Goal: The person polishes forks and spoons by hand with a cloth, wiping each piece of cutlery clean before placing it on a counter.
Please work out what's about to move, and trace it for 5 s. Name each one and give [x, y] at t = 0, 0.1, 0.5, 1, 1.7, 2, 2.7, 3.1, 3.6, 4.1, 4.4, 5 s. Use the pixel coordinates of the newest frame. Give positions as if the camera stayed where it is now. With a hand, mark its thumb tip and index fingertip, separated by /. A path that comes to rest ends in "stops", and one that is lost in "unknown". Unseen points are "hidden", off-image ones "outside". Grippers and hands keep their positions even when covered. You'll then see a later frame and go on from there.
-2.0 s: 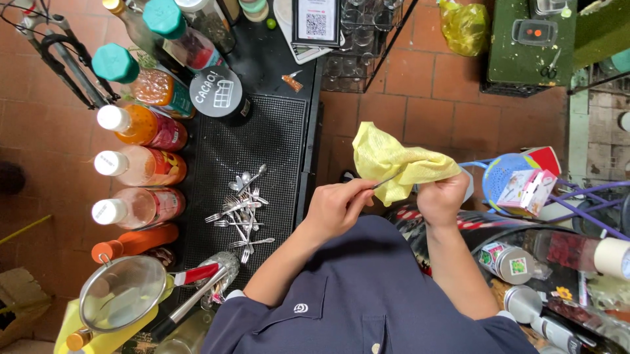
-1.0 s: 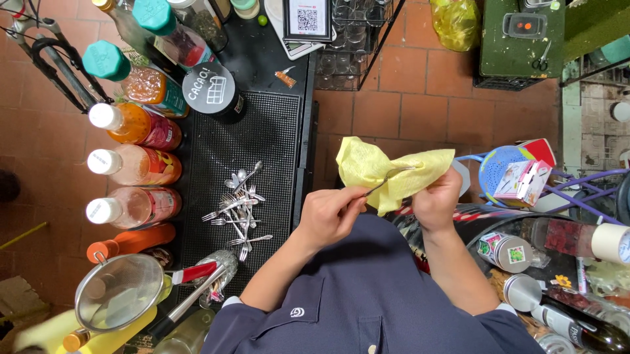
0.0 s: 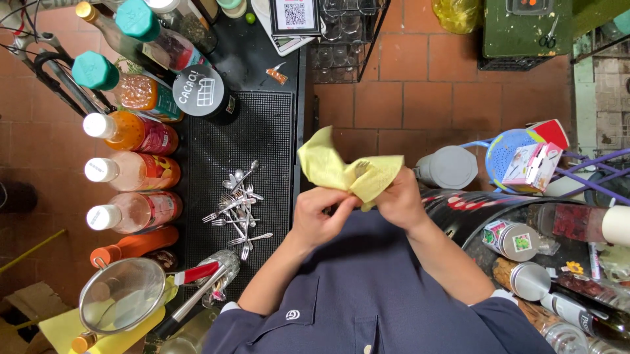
yellow cloth: [349, 170] [347, 178] [328, 210] [331, 222] [338, 231] [334, 232] [328, 217] [338, 226] [331, 214] [347, 230] [360, 243] [385, 302]
small metal fork: [352, 189] [346, 189] [320, 189] [323, 203] [323, 210] [315, 203] [314, 199] [311, 214] [310, 206] [332, 207] [348, 218] [385, 281]
left hand: [352, 200]/[353, 197] [331, 192]/[333, 194] [313, 184]/[315, 179] [317, 202]/[324, 193] [292, 201]/[300, 208] [300, 189]/[312, 187] [298, 185]/[309, 174] [300, 208]/[311, 204] [287, 192]/[314, 190] [316, 195]/[340, 197] [337, 207]/[356, 208] [388, 282]/[401, 282]
right hand: [359, 186]/[356, 174] [364, 186]/[356, 181] [339, 204]/[326, 191] [344, 216]/[333, 204] [350, 221]/[332, 213] [338, 222]/[325, 214] [336, 218]/[330, 207] [339, 228]/[323, 214] [334, 222]/[325, 206] [359, 215]/[347, 211] [370, 233]/[361, 224] [404, 286]/[385, 266]

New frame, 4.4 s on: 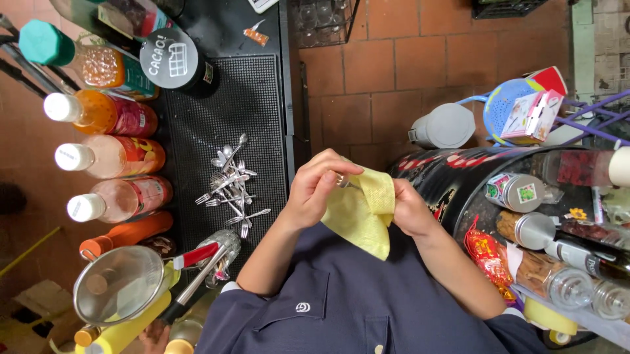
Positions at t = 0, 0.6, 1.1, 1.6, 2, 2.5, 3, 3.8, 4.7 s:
yellow cloth: [362, 209] [393, 267] [411, 279] [402, 287] [406, 278] [406, 269] [404, 287] [411, 279] [412, 246]
small metal fork: [348, 184] [393, 245] [418, 268] [417, 281] [426, 268] [417, 258] [406, 279] hidden [421, 235]
left hand: [336, 172]/[357, 171] [397, 246]/[411, 245] [422, 276]/[440, 273] [425, 295]/[445, 294] [432, 279]/[452, 279] [417, 264]/[437, 262] [403, 299]/[429, 298] [428, 313]/[442, 309] [431, 230]/[446, 228]
right hand: [372, 199]/[362, 190] [412, 249]/[391, 230] [416, 277]/[413, 254] [414, 288]/[410, 263] [423, 278]/[420, 255] [414, 276]/[415, 246] [410, 289]/[407, 260] [423, 274]/[420, 246] [412, 251]/[418, 225]

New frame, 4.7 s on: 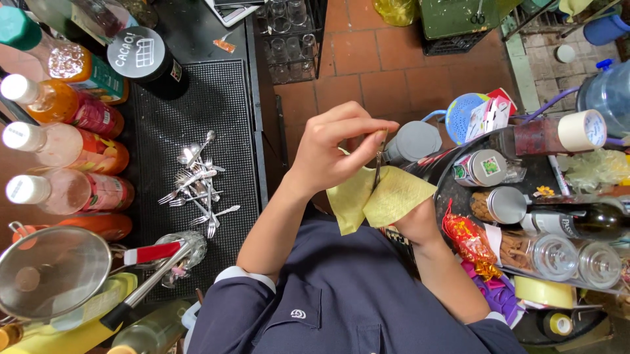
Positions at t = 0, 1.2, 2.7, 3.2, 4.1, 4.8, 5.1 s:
yellow cloth: [378, 197] [402, 119] [399, 108] [403, 105] [396, 104] [411, 87] [384, 60]
small metal fork: [379, 165] hidden hidden hidden [392, 97] [367, 69] [355, 55]
left hand: [380, 133]/[392, 122] [372, 127]/[371, 118] [352, 101]/[351, 100] [373, 112]/[368, 107] [362, 117]/[368, 113] [348, 98]/[355, 96] [338, 69]/[345, 67]
right hand: [378, 200]/[381, 176] [394, 115]/[402, 103] [419, 98]/[421, 91] [410, 107]/[424, 91] [388, 102]/[401, 85] [434, 78]/[446, 70] [385, 56]/[389, 42]

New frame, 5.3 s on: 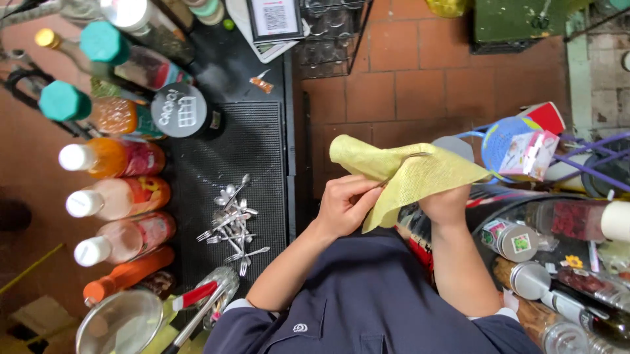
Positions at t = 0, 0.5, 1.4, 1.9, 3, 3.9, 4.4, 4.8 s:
yellow cloth: [408, 172] [354, 141] [235, 137] [186, 205] [152, 152] [188, 221] [206, 237] [210, 220]
small metal fork: [396, 171] [334, 160] [239, 171] [204, 244] [185, 225] [192, 279] [183, 299] [198, 264]
left hand: [380, 191]/[383, 184] [317, 176]/[330, 187] [243, 206]/[279, 209] [208, 255]/[231, 248] [183, 236]/[203, 235] [171, 312]/[184, 296] [169, 321]/[164, 319] [201, 272]/[195, 269]
right hand: [413, 166]/[420, 154] [358, 112]/[350, 102] [242, 136]/[217, 131] [190, 226]/[178, 216] [175, 191]/[154, 179] [215, 241]/[202, 240] [226, 244]/[218, 245] [233, 232]/[220, 235]

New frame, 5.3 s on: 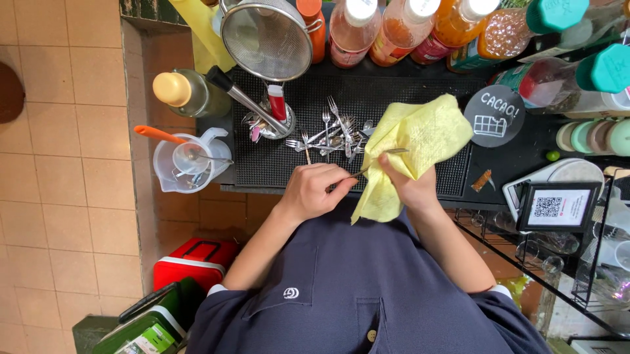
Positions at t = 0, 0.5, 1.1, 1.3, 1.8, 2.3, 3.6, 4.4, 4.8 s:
yellow cloth: [411, 146] [403, 141] [433, 128] [390, 153] [420, 142] [435, 129] [417, 140] [367, 163] [372, 162]
small metal fork: [379, 162] [376, 159] [346, 162] [380, 157] [361, 165] [320, 145] hidden hidden hidden
small metal fork: hidden hidden hidden hidden hidden hidden [377, 145] [341, 169] [334, 166]
left hand: [354, 181]/[347, 181] [351, 183]/[350, 196] [341, 177]/[341, 187] [362, 185]/[361, 181] [348, 177]/[342, 179] [311, 155]/[307, 147] [254, 90]/[250, 88] [324, 160]/[325, 148] [316, 155]/[316, 146]
right hand: [380, 156]/[392, 137] [392, 162]/[391, 141] [415, 145]/[419, 127] [371, 172]/[373, 151] [391, 145]/[421, 121] [429, 125]/[443, 108] [407, 146]/[409, 129] [358, 186]/[348, 166] [350, 184]/[345, 165]

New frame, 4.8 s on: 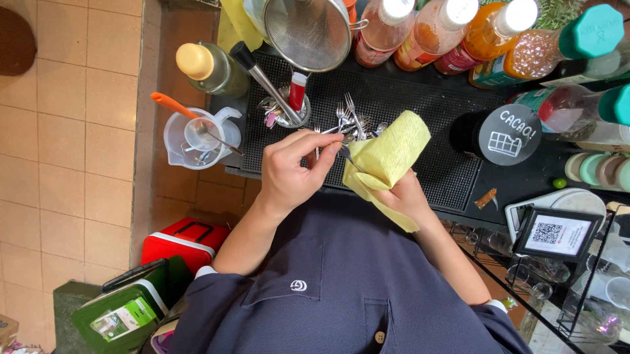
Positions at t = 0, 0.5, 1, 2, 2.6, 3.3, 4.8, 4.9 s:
yellow cloth: [387, 162] [388, 164] [394, 163] [418, 150] [446, 152] [409, 129] [468, 162] [481, 151]
small metal fork: [351, 160] [351, 160] [351, 161] hidden [382, 165] [390, 161] [387, 173] [384, 155]
left hand: [338, 144]/[339, 135] [340, 144]/[341, 135] [335, 145]/[337, 136] [365, 181]/[363, 161] [364, 179]/[360, 173] [367, 182]/[371, 175] [365, 184]/[367, 179] [355, 174]/[360, 169]
right hand: [362, 181]/[360, 162] [368, 185]/[370, 157] [365, 183]/[367, 156] [402, 155]/[406, 136] [423, 155]/[442, 137] [408, 169]/[401, 150] [468, 141]/[475, 127] [485, 145]/[483, 134]

